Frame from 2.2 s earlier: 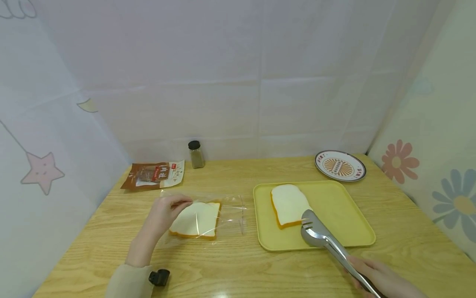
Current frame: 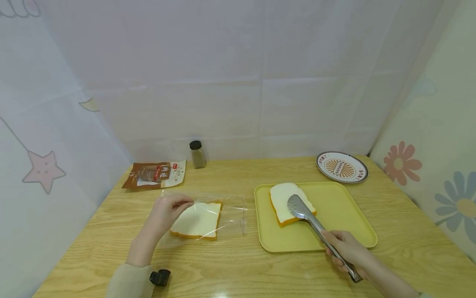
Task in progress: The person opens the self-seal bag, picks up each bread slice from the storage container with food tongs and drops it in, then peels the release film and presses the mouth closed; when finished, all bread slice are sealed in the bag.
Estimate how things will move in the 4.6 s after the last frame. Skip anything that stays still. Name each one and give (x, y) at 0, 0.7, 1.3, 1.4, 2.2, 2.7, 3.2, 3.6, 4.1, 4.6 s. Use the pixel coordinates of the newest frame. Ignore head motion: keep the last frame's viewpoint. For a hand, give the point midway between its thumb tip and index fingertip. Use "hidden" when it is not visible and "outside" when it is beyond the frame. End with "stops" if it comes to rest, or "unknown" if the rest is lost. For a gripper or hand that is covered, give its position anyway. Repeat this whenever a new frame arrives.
metal food tongs: (321, 233) (325, 230) (330, 224) (333, 223) (325, 222) (314, 217) (298, 213) (291, 213) (292, 214) (281, 212)
white bread slice: (291, 204) (292, 203) (292, 201) (293, 199) (273, 215) (264, 217) (251, 219) (244, 221) (246, 223) (236, 219)
right hand: (314, 239) (319, 237) (325, 231) (329, 230) (323, 227) (313, 222) (297, 216) (290, 215) (291, 216) (280, 215)

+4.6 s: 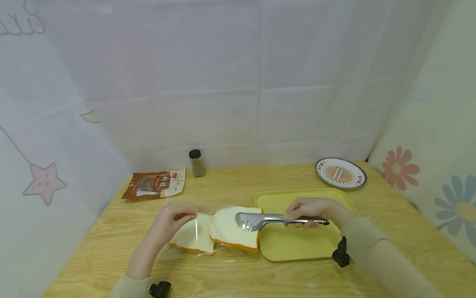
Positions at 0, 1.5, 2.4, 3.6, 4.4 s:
metal food tongs: (281, 219) (260, 218) (251, 218) (238, 219) (240, 218)
white bread slice: (236, 227) (217, 226) (207, 225) (198, 224) (197, 226)
white bread slice: (194, 233) (183, 243) stops
right hand: (280, 222) (260, 220) (251, 221) (238, 222) (238, 221)

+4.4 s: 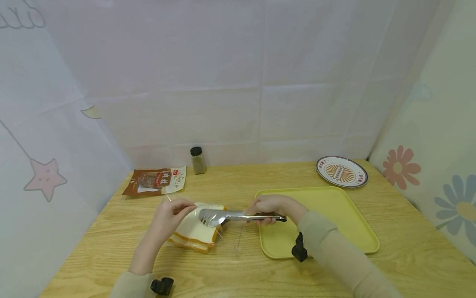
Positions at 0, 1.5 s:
metal food tongs: (242, 216) (290, 219)
right hand: (240, 219) (288, 223)

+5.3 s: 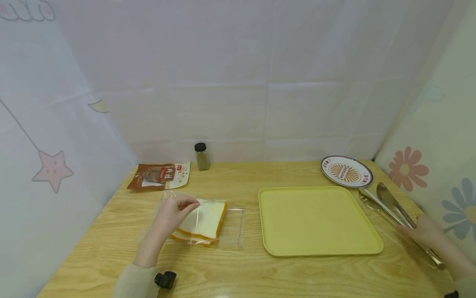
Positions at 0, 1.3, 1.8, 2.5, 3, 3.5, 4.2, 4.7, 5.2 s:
left hand: (193, 204) (193, 206) (193, 206) (194, 206) (194, 208) (195, 209) (211, 192) (223, 207) (222, 207)
right hand: (398, 227) (249, 235) (228, 253) (213, 243) (213, 244) (213, 241) (212, 241) stops

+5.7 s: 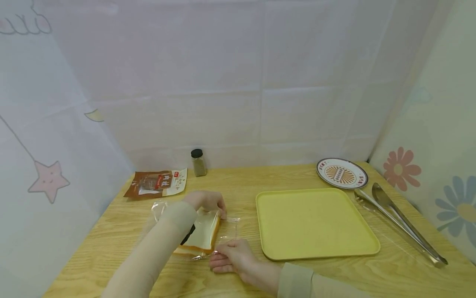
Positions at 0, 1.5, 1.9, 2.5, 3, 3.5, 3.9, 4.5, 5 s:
white bread slice: (200, 230) (202, 222) (209, 201) (207, 206) (211, 218) (209, 226) stops
white bread slice: (189, 252) (224, 232) (235, 195) (233, 197) (236, 206) (234, 212) (236, 216) stops
clear self-seal plastic bag: (195, 232) (206, 223) (212, 196) (210, 190) (210, 204) (210, 211) (212, 212) (214, 209) (216, 209)
left hand: (217, 219) (184, 178) (172, 165) (163, 154) (161, 177) (161, 182) (165, 182) (167, 181) (169, 180)
right hand: (208, 252) (244, 204) (246, 175) (241, 154) (246, 168) (244, 176) (246, 179) (249, 181) (251, 183)

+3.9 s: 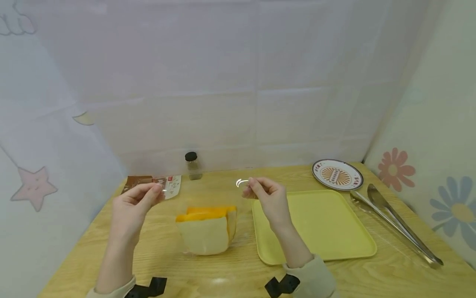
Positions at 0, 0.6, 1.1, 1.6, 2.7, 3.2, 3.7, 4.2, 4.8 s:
white bread slice: (231, 222) (232, 224) (233, 224) (233, 223) (207, 215) (208, 215) (207, 215) (199, 216) (216, 213)
thin clear release film strip: hidden (210, 173) (212, 173) (212, 173) (216, 175) (217, 174) (216, 176) (218, 181) (199, 159)
right hand: (241, 182) (244, 185) (247, 186) (256, 171) (159, 183) (163, 187) (161, 181) (164, 175) (202, 146)

